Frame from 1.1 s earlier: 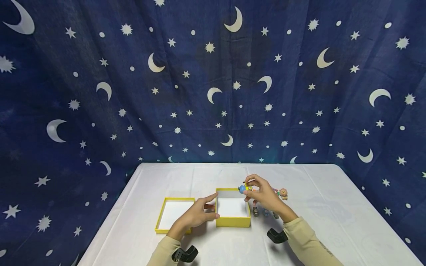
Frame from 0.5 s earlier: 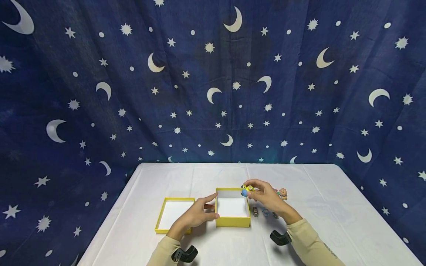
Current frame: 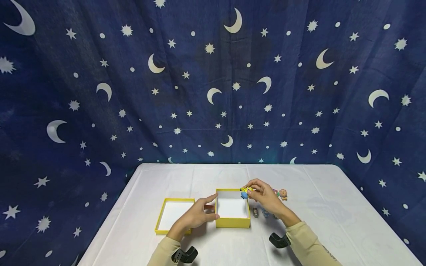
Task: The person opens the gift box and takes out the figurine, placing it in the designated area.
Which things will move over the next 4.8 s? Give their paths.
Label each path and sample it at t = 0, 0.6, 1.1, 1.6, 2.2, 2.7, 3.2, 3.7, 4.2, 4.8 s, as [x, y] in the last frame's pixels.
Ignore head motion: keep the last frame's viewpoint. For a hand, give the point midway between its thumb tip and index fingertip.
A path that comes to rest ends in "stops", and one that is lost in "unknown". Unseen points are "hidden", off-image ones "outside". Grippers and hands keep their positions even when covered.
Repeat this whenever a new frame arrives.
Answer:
yellow and blue Minion figurine: [246, 193] [250, 194] [251, 193] [255, 194] [259, 195] [262, 197] [264, 197] [266, 199] [270, 200] [275, 202]
right hand: [248, 190] [249, 190] [250, 189] [254, 190] [258, 193] [261, 193] [263, 194] [265, 195] [270, 196] [275, 197]

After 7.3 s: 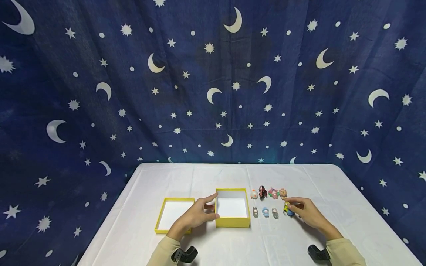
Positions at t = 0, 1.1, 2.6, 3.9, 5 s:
right hand: [287, 204] [286, 191] [272, 181] [261, 177] [261, 178]

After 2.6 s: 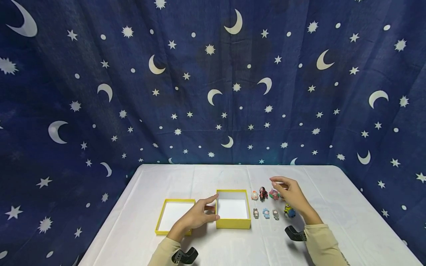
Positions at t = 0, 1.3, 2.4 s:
right hand: [273, 182] [262, 178] [261, 179]

